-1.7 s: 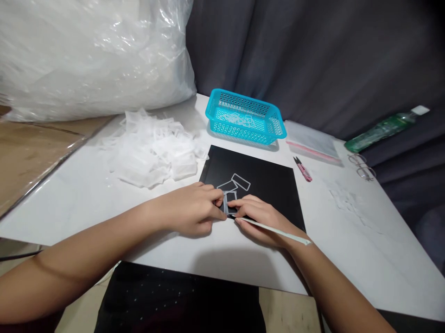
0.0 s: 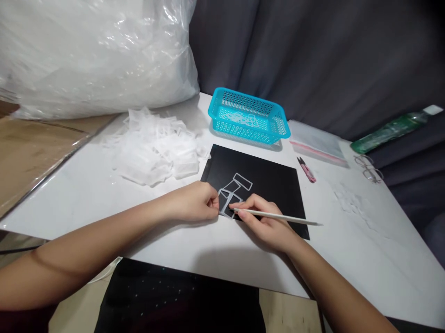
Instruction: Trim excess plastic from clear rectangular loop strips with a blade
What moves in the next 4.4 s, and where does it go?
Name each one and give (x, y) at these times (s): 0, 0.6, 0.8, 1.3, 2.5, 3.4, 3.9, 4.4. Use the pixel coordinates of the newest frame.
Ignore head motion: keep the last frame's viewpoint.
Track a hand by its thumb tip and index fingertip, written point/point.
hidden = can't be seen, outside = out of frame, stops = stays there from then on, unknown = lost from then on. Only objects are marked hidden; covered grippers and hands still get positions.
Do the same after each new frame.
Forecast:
blade with long white wrapped handle: (275, 216) (277, 232) (279, 234) (292, 231) hidden (295, 193) (257, 236) (257, 239)
clear rectangular loop with excess plastic: (226, 203) (229, 204) (229, 204) (230, 199) (236, 206) (229, 203) (233, 212) (235, 211)
left hand: (214, 215)/(214, 217) (220, 219)/(220, 226) (220, 217)/(221, 223) (228, 213)/(230, 218) (221, 212)/(219, 216) (217, 190)/(213, 190) (223, 195)/(219, 203) (226, 197)/(221, 205)
right hand: (239, 214)/(240, 215) (238, 224)/(237, 226) (239, 225)/(238, 227) (245, 216)/(246, 218) unknown

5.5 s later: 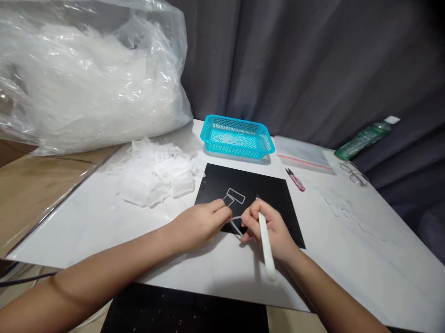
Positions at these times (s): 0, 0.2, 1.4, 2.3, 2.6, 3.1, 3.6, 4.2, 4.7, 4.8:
blade with long white wrapped handle: (266, 242) (286, 235) (274, 256) (277, 261) (269, 266) (270, 268) (263, 222) (247, 231) (256, 222) (272, 238)
clear rectangular loop with excess plastic: (233, 223) (232, 221) (221, 206) (221, 206) (221, 206) (221, 206) (223, 206) (225, 198) (229, 206) (228, 208)
clear rectangular loop: (238, 228) (252, 215) (241, 234) (228, 227) (229, 227) (225, 241) (239, 194) hidden hidden hidden
left hand: (224, 219)/(227, 223) (220, 212)/(222, 216) (241, 243)/(236, 237) (225, 225)/(218, 233) (226, 230)/(223, 241) (232, 234)/(217, 241) (217, 211)/(214, 205) (216, 191)/(215, 195) (220, 195)/(224, 195) (220, 197)/(224, 195)
right hand: (242, 215)/(256, 222) (260, 202)/(274, 210) (244, 240)/(268, 241) (241, 265)/(266, 253) (238, 257)/(263, 260) (238, 261)/(262, 266) (248, 200)/(260, 207) (232, 222)/(232, 213) (242, 207)/(251, 211) (241, 215)/(253, 219)

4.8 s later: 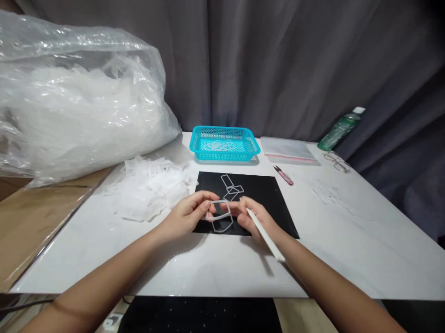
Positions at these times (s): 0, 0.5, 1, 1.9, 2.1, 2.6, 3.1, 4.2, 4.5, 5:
blade with long white wrapped handle: (263, 232) (263, 223) (260, 221) (256, 222) (257, 223) (261, 226) (258, 243) (246, 253) (263, 228) (255, 247)
clear rectangular loop with excess plastic: (219, 211) (221, 220) (222, 217) (222, 218) (197, 196) (193, 211) (216, 214) (226, 216) (210, 195) (211, 209)
left hand: (211, 201)/(216, 200) (218, 221)/(220, 219) (219, 222)/(220, 223) (215, 209)/(214, 215) (179, 170)/(178, 179) (218, 207)/(217, 203) (220, 222)/(216, 198) (226, 238)/(235, 208) (210, 209)/(207, 181) (212, 200)/(212, 194)
right hand: (233, 215)/(245, 217) (236, 209)/(233, 212) (230, 218)/(234, 224) (231, 220)/(237, 225) (231, 219)/(237, 225) (233, 208)/(235, 216) (222, 236)/(239, 224) (218, 256)/(233, 230) (236, 212)/(256, 206) (231, 230)/(246, 226)

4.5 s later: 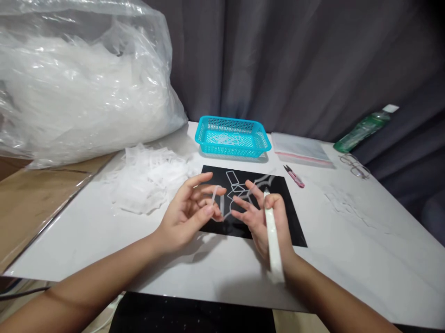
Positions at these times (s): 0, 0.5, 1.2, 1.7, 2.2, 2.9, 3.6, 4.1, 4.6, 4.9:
blade with long white wrapped handle: (273, 237) (260, 256) (349, 207) (285, 260) (289, 261) (270, 266) (259, 268) (270, 259) (271, 222) (261, 225)
clear rectangular loop with excess plastic: (216, 197) (216, 211) (222, 216) (230, 223) (231, 227) (229, 219) (225, 219) (226, 218) hidden hidden
left hand: (214, 210)/(213, 179) (216, 199)/(217, 192) (219, 225)/(223, 203) (225, 234)/(227, 228) (227, 238)/(221, 243) (225, 230)/(231, 228) (226, 229)/(232, 227) (226, 227)/(230, 224) (209, 206)/(207, 207) (146, 191)/(145, 187)
right hand: (243, 215)/(264, 210) (235, 233)/(252, 231) (345, 204)/(360, 204) (235, 236)/(262, 235) (236, 236)/(263, 237) (243, 230)/(260, 247) (242, 229)/(254, 241) (237, 229)/(255, 231) (245, 199)/(257, 203) (240, 204)/(251, 208)

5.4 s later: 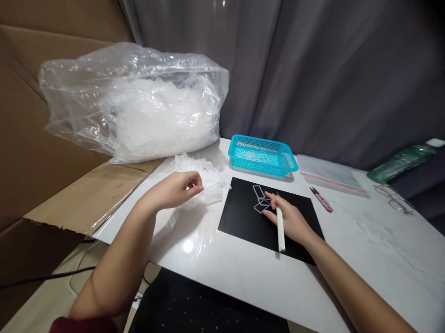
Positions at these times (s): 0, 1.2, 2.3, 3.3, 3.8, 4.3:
blade with long white wrapped handle: (280, 228) (271, 217) (294, 223) (318, 229) (321, 238) (332, 236)
bunch of trimmed clear rectangular loops: (262, 200) (252, 202) (261, 222) (283, 224) (284, 231) (283, 232)
strip of clear rectangular loops: hidden (202, 175) (232, 204) (250, 217) stops
left hand: (204, 188)/(200, 192) (213, 173)/(211, 175) (233, 189)/(226, 195) (235, 210)/(232, 209) (236, 210)/(228, 215) (236, 209)/(231, 216)
right hand: (266, 211)/(275, 212) (265, 199)/(263, 202) (252, 202)/(267, 203) (285, 210)/(299, 215) (283, 222)/(300, 222) (286, 220)/(301, 223)

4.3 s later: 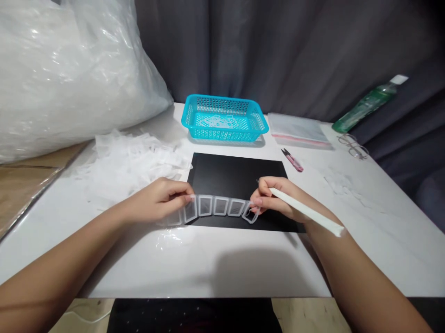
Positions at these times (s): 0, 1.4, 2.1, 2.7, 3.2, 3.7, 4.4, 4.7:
blade with long white wrapped handle: (303, 209) (269, 219) (285, 217) (307, 210) (283, 222) (283, 212) (284, 213) (288, 228)
bunch of trimmed clear rectangular loops: (251, 213) (249, 201) (246, 214) hidden hidden hidden hidden hidden
strip of clear rectangular loops: (207, 206) (214, 206) (201, 213) (223, 212) (225, 210) (205, 206) stops
left hand: (192, 198)/(190, 207) (197, 220)/(201, 218) (195, 194)/(190, 198) (230, 224)/(234, 204) (236, 214)/(237, 201) (237, 237)/(234, 229) (237, 233)/(236, 227) (236, 233)/(234, 228)
right hand: (253, 200)/(271, 197) (254, 202)/(265, 203) (248, 205)/(266, 200) (259, 196)/(258, 198) (251, 215)/(246, 213) (253, 225)/(249, 221) (254, 225)/(250, 225) (252, 230)/(248, 230)

